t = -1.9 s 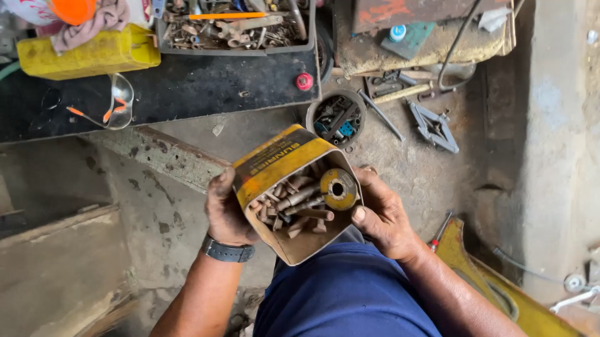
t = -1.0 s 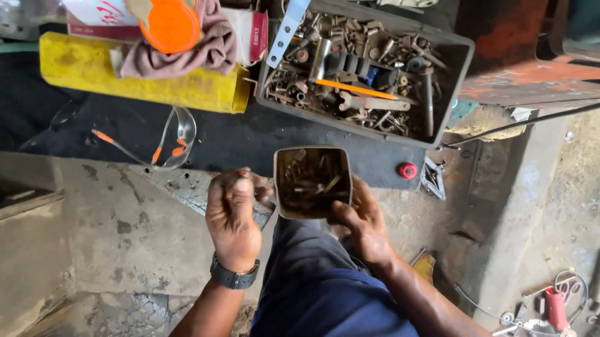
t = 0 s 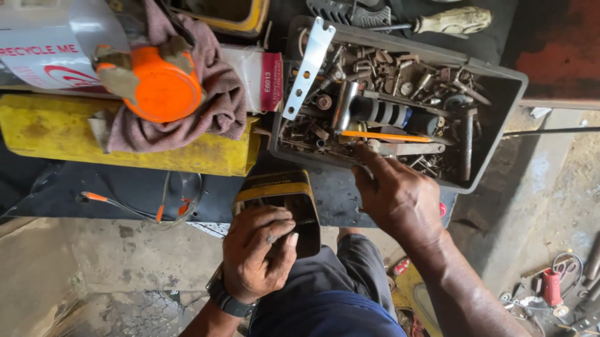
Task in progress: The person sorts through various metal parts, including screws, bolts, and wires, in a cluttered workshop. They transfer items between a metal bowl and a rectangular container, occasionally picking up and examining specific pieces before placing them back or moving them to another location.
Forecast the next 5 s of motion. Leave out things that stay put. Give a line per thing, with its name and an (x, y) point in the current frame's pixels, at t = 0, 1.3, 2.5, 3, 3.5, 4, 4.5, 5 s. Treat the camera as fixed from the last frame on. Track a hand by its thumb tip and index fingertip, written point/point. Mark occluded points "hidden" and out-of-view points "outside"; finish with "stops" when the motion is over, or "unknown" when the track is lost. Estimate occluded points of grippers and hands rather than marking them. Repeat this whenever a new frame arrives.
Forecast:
flat rusty wrench: (406, 148) (378, 202) (388, 191) (360, 163) stops
left hand: (293, 235)/(291, 225) (346, 173)/(350, 163) (256, 192)/(260, 178) (77, 204)/(73, 216) (71, 189)/(75, 185) (71, 188)/(52, 192) (76, 183)/(60, 179) (63, 186)/(45, 183)
right hand: (357, 168)/(357, 148) (387, 235)/(385, 242) (424, 215)/(428, 215) (371, 205)/(369, 194) (376, 189)/(373, 185) (374, 190)/(372, 194) (375, 193)/(373, 191) (374, 189)/(372, 185)

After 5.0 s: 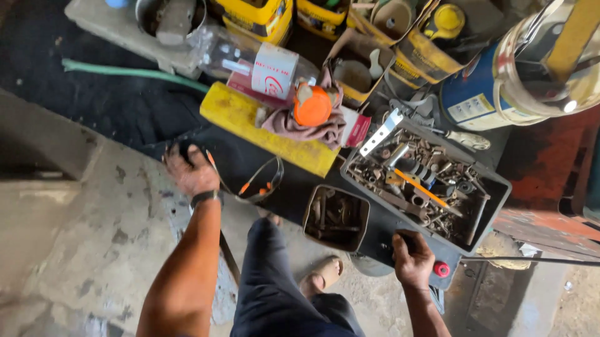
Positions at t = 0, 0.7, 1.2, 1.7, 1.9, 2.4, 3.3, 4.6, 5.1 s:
round metal bowl of small parts: (171, 13) (171, 13) (171, 13) (171, 25) (172, 28) (153, 61) outside outside outside
flat grey case: (175, 21) (161, 22) outside outside outside outside hidden hidden hidden
left hand: (191, 149)/(177, 143) (157, 44)/(138, 23) (216, 6)/outside (151, 35)/(140, 39) (154, 46)/(153, 39) (118, 80)/(112, 46) outside outside outside
right hand: (398, 236)/(396, 234) (413, 232)/(411, 236) (412, 236)/(412, 236) (416, 238)/(413, 243) (418, 241)/(415, 246) (422, 256)/(422, 259) outside outside outside

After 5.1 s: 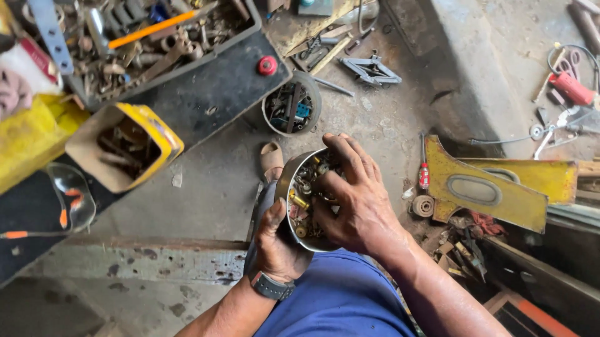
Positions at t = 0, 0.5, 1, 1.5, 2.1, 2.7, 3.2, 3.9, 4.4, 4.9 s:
round metal bowl of small parts: (314, 199) (384, 113) (522, 61) outside outside outside outside outside outside outside
thin metal pin: hidden (439, 133) (566, 97) outside outside hidden hidden outside outside outside
left hand: (283, 201)/(296, 167) (334, 84)/(358, 84) (490, 31)/(474, 47) outside outside outside outside outside outside outside
right hand: (317, 203)/(319, 188) (472, 128)/(473, 131) (584, 92)/(584, 92) outside outside outside outside outside outside outside

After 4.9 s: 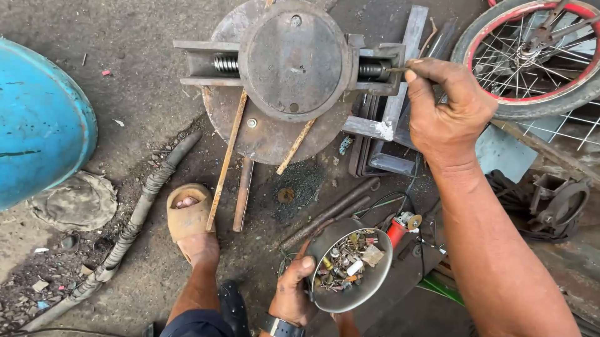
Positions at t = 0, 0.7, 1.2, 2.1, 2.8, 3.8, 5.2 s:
round metal bowl of small parts: (349, 268) (349, 266) (341, 264) outside outside outside outside
thin metal pin: (397, 70) (390, 71) (431, 115) hidden outside hidden outside
left hand: (310, 260)/(320, 235) (312, 259)/(334, 233) (305, 259)/(323, 230) outside/(362, 332) outside outside outside
right hand: (415, 71)/(415, 68) (404, 67)/(409, 67) (457, 114)/(471, 117) outside outside outside outside

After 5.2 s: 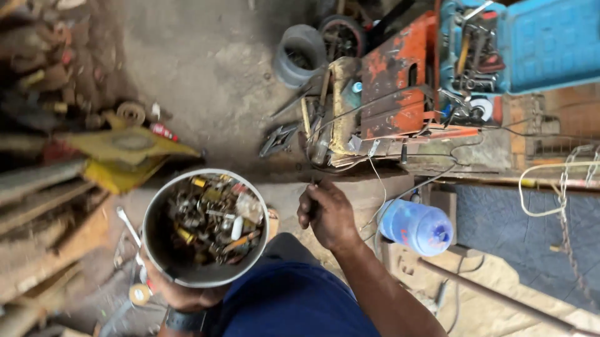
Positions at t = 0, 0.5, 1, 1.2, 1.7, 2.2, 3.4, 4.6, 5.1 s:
round metal bowl of small parts: (205, 227) (140, 126) (172, 17) outside outside outside outside outside outside
left hand: (214, 232)/(250, 242) (68, 94)/(121, 97) outside outside outside outside outside outside outside
right hand: (311, 188)/(305, 180) (284, 144)/(283, 140) (275, 63)/(270, 66) (289, 28)/(285, 34) outside outside outside outside outside

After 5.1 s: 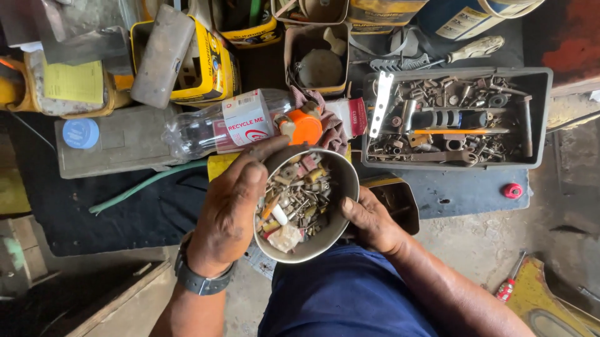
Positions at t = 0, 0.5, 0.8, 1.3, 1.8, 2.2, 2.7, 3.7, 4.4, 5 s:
round metal bowl of small parts: (304, 203) (307, 193) (300, 187) (284, 200) (272, 199) (274, 194) (236, 226) (117, 236) (113, 181) (142, 136)
left hand: (255, 172)/(285, 139) (242, 210)/(260, 149) (265, 221)/(237, 166) (238, 224)/(225, 176) (223, 217)/(216, 171) (228, 202)/(228, 162) (195, 237)/(203, 226) (93, 269)/(100, 250) (92, 207)/(102, 178) (118, 160)/(124, 156)
right hand: (343, 205)/(328, 210) (347, 207)/(337, 220) (338, 206)/(326, 205) (303, 223)/(255, 192) (302, 225)/(288, 209) (286, 230)/(285, 203) (318, 224)/(314, 203) (418, 219)/(418, 232) (422, 220)/(418, 225) (424, 221)/(419, 237)

